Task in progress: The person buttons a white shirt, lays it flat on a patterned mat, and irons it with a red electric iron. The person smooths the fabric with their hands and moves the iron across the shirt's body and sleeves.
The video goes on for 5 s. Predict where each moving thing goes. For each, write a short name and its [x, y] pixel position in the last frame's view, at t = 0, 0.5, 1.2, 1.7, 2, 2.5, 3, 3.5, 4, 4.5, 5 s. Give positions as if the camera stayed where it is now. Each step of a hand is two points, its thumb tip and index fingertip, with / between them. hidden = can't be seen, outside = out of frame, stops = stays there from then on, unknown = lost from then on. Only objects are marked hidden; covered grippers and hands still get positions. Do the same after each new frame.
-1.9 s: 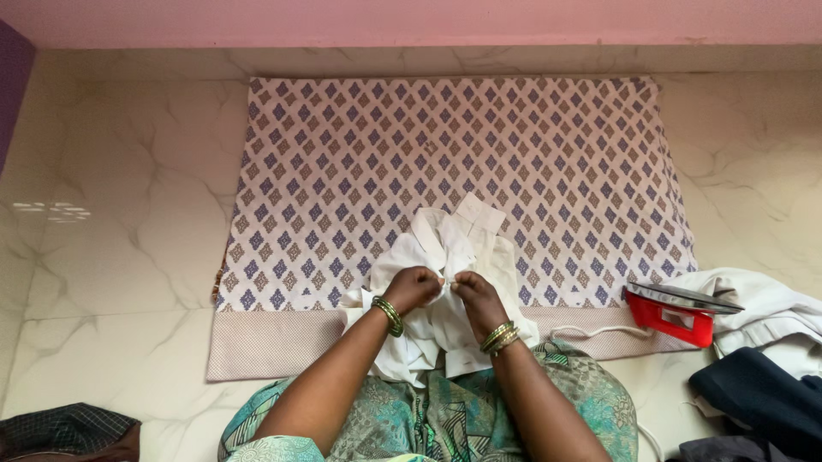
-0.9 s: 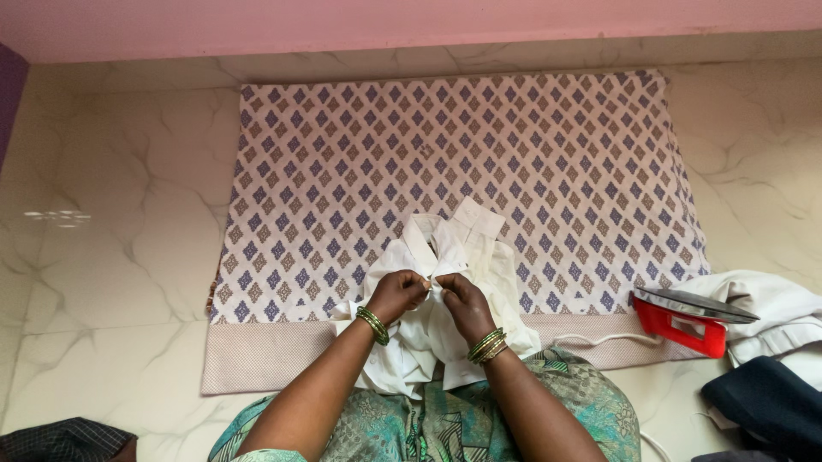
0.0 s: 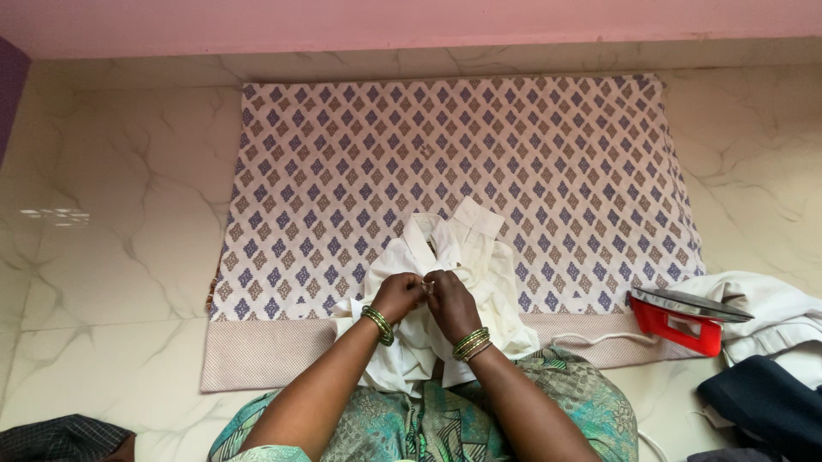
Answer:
left hand: [426, 287]/[426, 291] [424, 279]/[425, 284] [424, 276]/[426, 282] [424, 275]/[422, 278] [428, 274]/[424, 281] [407, 259]/[409, 259] [396, 296]/[389, 276] [391, 280]/[388, 278] [361, 269]/[356, 265] [419, 299]/[407, 291] [422, 290]/[410, 291]
right hand: [428, 292]/[430, 278] [429, 289]/[434, 279] [430, 285]/[431, 275] [430, 285]/[431, 276] [435, 282]/[433, 277] [430, 294]/[440, 278] [417, 309]/[427, 287] [422, 307]/[429, 290] [439, 273]/[441, 281] [437, 293]/[429, 278] [430, 285]/[439, 280]

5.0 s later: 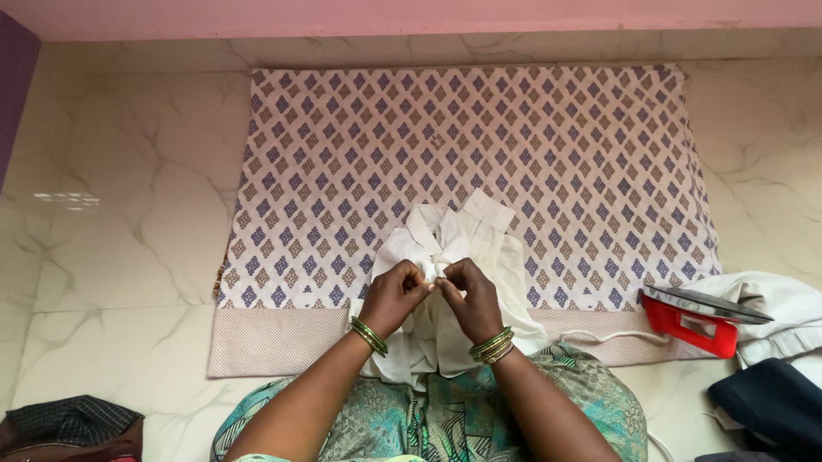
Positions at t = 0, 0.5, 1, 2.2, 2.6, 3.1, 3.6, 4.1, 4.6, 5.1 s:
left hand: [431, 287]/[418, 287] [429, 285]/[425, 287] [423, 285]/[415, 287] [423, 279]/[426, 278] [425, 276]/[426, 277] [433, 290]/[422, 275] [392, 282]/[411, 260] [420, 311]/[405, 286] [430, 279]/[422, 279] [430, 279]/[427, 280]
right hand: [439, 282]/[448, 277] [436, 286]/[436, 278] [445, 290]/[434, 276] [427, 287]/[435, 277] [431, 283]/[434, 279] [449, 269]/[446, 259] [485, 244]/[481, 227] [444, 283]/[448, 278] [445, 279]/[443, 279] [441, 277]/[442, 275]

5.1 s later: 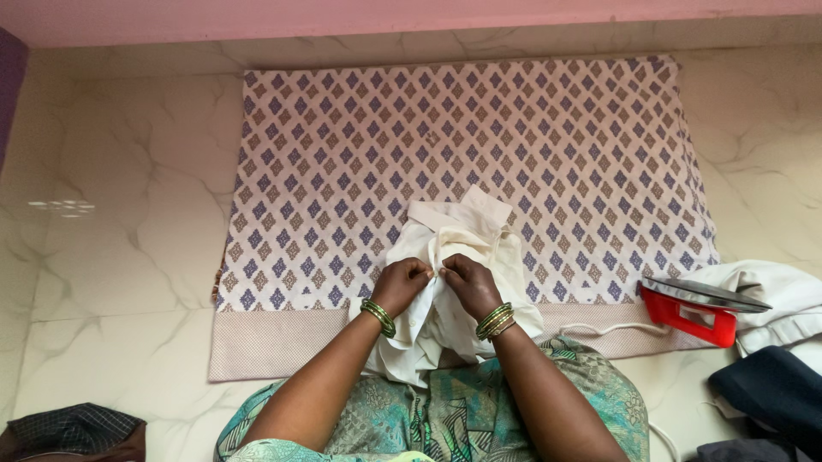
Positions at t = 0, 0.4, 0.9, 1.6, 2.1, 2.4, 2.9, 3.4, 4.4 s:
left hand: [431, 275]/[427, 275] [426, 275]/[423, 274] [424, 275]/[425, 283] [424, 270]/[424, 278] [402, 279]/[400, 281] [421, 316]/[412, 314] [430, 289]/[416, 289] [427, 278]/[427, 281] [426, 277]/[423, 281]
right hand: [442, 272]/[442, 270] [446, 276]/[439, 269] [433, 282]/[438, 267] [433, 273]/[436, 267] [454, 286]/[457, 283] [440, 308]/[448, 305] [440, 282]/[451, 277] [439, 283]/[446, 276] [440, 278]/[437, 273]

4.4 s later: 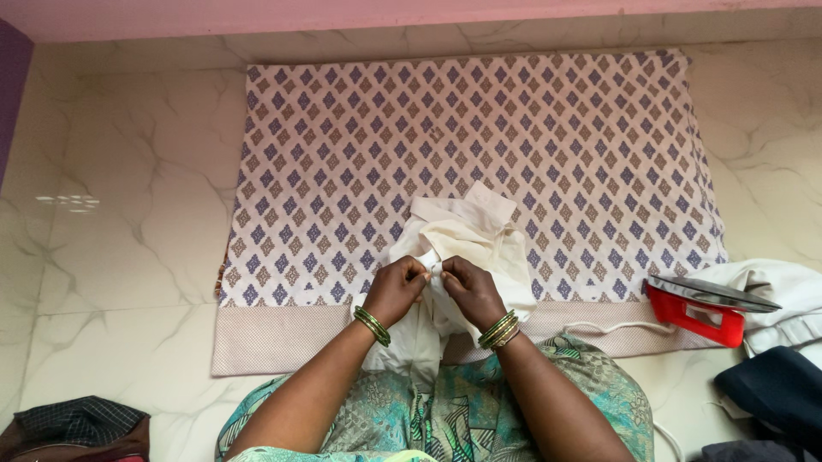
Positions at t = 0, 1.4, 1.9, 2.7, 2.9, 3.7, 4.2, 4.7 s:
white button-up shirt: [439, 285] [437, 283] [450, 285] [455, 278] [457, 276] [455, 280] [447, 307] [456, 296]
left hand: [429, 275]/[425, 279] [410, 250]/[413, 251] [413, 277]/[411, 272] [427, 305]/[426, 304] [424, 303]/[422, 297] [428, 307]/[431, 298] [419, 329]/[414, 323] [432, 327]/[428, 320]
right hand: [442, 276]/[440, 271] [447, 268]/[450, 260] [475, 291]/[480, 283] [471, 309]/[479, 301] [474, 316]/[480, 308] [469, 329]/[476, 316] [474, 284]/[474, 287] [494, 329]/[492, 328]

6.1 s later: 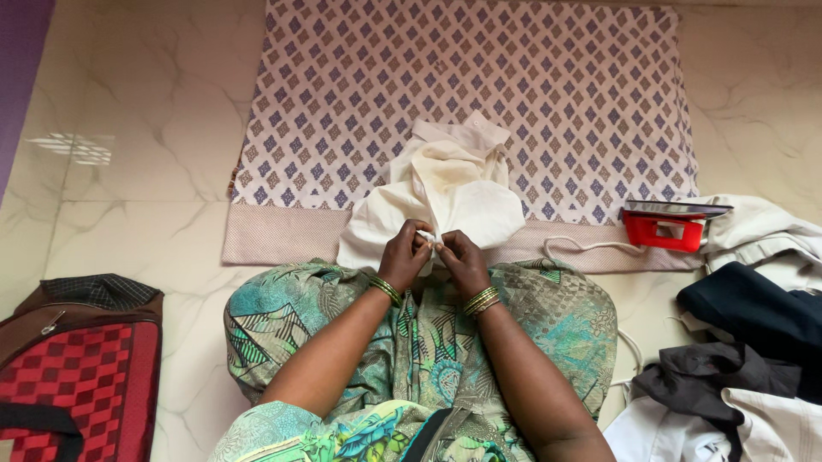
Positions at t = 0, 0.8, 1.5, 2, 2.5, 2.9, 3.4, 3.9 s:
white button-up shirt: [437, 200] [438, 195] [439, 195] [441, 209] [441, 215] [446, 225] [436, 191] [432, 189]
left hand: [430, 246]/[427, 229] [437, 247]/[433, 221] [429, 237]/[425, 214] [439, 266]/[444, 254] [405, 155]/[408, 139] [418, 141]/[421, 138] [389, 108]/[381, 99] [368, 130]/[355, 124]
right hand: [438, 247]/[438, 245] [437, 254]/[439, 239] [445, 238]/[441, 234] [497, 178]/[499, 168] [505, 150]/[509, 140] [485, 161]/[489, 152] [496, 120]/[490, 107] [498, 139]/[497, 112]

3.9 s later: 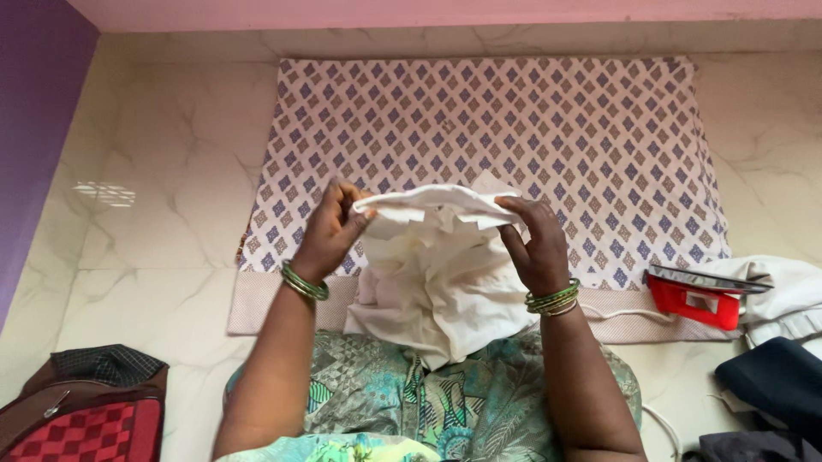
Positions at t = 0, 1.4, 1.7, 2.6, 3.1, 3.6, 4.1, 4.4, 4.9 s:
white button-up shirt: [437, 273] [422, 277] [419, 276] [445, 269] [437, 271] [434, 273] [431, 274] [432, 277] [432, 282]
left hand: [372, 212]/[360, 206] [337, 192]/[337, 187] [347, 198]/[346, 189] [410, 226]/[420, 215] [383, 207]/[373, 184] [378, 207]/[372, 196] [365, 206]/[354, 179] [371, 212]/[362, 194] [379, 235]/[387, 198]
right hand: [504, 225]/[503, 199] [460, 229]/[451, 197] [437, 225]/[443, 183] [486, 171]/[468, 145] [459, 210]/[454, 184] [482, 212]/[470, 177] [457, 230]/[453, 214] [434, 229]/[444, 222] [421, 231]/[422, 213]

